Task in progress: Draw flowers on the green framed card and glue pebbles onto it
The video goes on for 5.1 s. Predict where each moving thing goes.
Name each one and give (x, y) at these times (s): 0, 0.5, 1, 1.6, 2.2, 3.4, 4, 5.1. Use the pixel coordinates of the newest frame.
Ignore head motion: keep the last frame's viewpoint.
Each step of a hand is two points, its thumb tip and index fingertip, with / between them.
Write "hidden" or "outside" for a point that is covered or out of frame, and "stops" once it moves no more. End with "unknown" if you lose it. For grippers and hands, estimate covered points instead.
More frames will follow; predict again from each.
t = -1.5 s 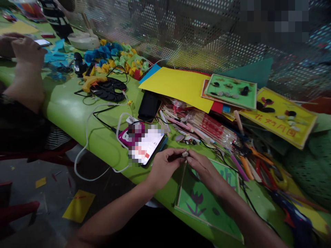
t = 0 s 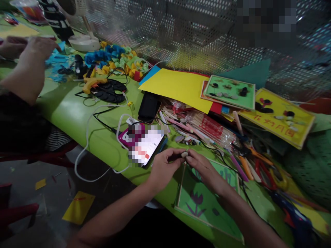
right hand: (186, 156)/(184, 163) (187, 157)/(184, 162) (185, 157)/(190, 164) (187, 156)/(187, 163) (188, 155)/(190, 163) (188, 156)/(191, 165) (189, 155)/(191, 164) (167, 218)/(151, 221)

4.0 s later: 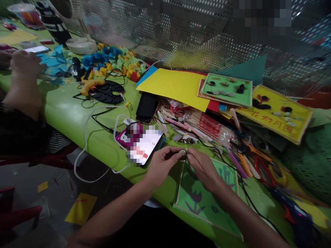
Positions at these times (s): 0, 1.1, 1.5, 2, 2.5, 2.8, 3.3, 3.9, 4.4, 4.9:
green framed card with flower drawings: (207, 194) (207, 194) (207, 194) (207, 195) (208, 191) (206, 211) (202, 222) (215, 197) (216, 193) (216, 193)
large dark pebble with a pale patch: (185, 152) (178, 150) (176, 150) (177, 150) (178, 151) (180, 155) (183, 160) (203, 171) (213, 182) (211, 184)
left hand: (184, 153)/(183, 150) (181, 151)/(180, 146) (183, 153)/(178, 145) (184, 154)/(179, 146) (185, 155)/(181, 146) (189, 162)/(186, 151) (193, 165)/(191, 156) (199, 173)/(208, 171) (206, 182)/(212, 181) (189, 195)/(193, 182)
right hand: (187, 154)/(189, 162) (165, 216)/(149, 219) (189, 169)/(184, 162) (187, 179)/(181, 172) (180, 209)/(171, 196) outside (194, 231)/(185, 204) (227, 196)/(222, 183) (218, 187)/(214, 182) (213, 186)/(208, 180)

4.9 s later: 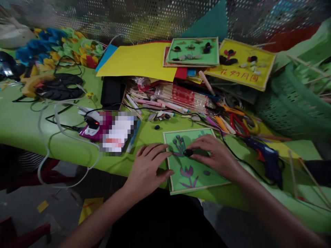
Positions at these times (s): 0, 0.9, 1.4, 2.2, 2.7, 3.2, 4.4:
large dark pebble with a pale patch: (188, 152) (184, 153) (182, 155) (184, 153) (183, 155) (187, 153) (171, 144)
left hand: (170, 169)/(172, 156) (171, 161)/(174, 155) (176, 160)/(181, 152) (172, 162)/(175, 154) (176, 168)/(174, 157) (178, 163)/(177, 147) (171, 142)/(172, 141)
right hand: (191, 153)/(187, 150) (209, 150)/(203, 155) unknown

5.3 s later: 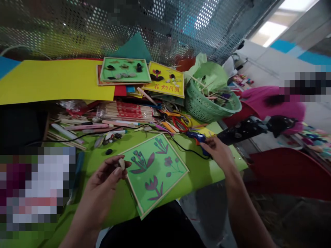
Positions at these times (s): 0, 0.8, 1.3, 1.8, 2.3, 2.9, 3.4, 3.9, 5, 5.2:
blue hot glue gun: (199, 138) (218, 136) (203, 143) (183, 151) (159, 161) (159, 161) (162, 159) (159, 160) (160, 161) (163, 161)
left hand: (124, 167)/(121, 158) (122, 165)/(121, 159) (123, 167)/(125, 158) (118, 168)/(121, 157) (118, 169)/(122, 158) (118, 170)/(121, 160) (118, 171)/(121, 161) (118, 172)/(122, 161) (119, 170)/(123, 161) (119, 169)/(123, 161)
right hand: (202, 144)/(207, 144) (221, 146)/(219, 137) unknown

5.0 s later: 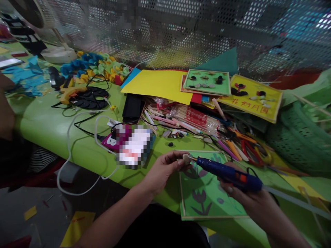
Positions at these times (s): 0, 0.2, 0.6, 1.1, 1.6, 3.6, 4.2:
blue hot glue gun: (231, 176) (233, 179) (234, 181) outside outside hidden hidden
large dark pebble with a pale patch: (186, 159) (186, 159) (186, 158) (194, 167) (198, 174) (190, 167) (190, 167)
left hand: (187, 161)/(187, 155) (188, 160)/(187, 155) (188, 160)/(187, 154) (196, 172)/(200, 164) (196, 176)/(202, 175) (189, 188)/(195, 175) (184, 179)/(190, 169)
right hand: (221, 184)/(219, 175) (222, 185)/(220, 171) (225, 187)/(221, 179) outside/(295, 209) outside/(306, 220) unknown

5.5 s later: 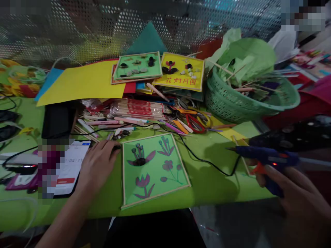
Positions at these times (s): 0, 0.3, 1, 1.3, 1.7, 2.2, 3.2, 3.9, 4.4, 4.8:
blue hot glue gun: (266, 161) (236, 153) (195, 163) stops
small dark pebble: (117, 147) (112, 145) (114, 151) (116, 154) (119, 155) (118, 155) (118, 157) (115, 156) (116, 154) (120, 153)
left hand: (117, 149)/(118, 147) (115, 147)/(117, 144) (112, 154)/(117, 146) (111, 156)/(117, 149) (113, 160)/(118, 151) (115, 159)/(118, 151) (117, 159)/(118, 152) stops
right hand: (263, 172)/(265, 181) (233, 160)/(239, 165) (179, 154)/(179, 148) (121, 155)/(130, 150) (122, 155)/(131, 159) (122, 156)/(131, 161) (119, 154)/(132, 162) (113, 159)/(127, 165) (115, 153)/(128, 161) (122, 153)/(130, 159)

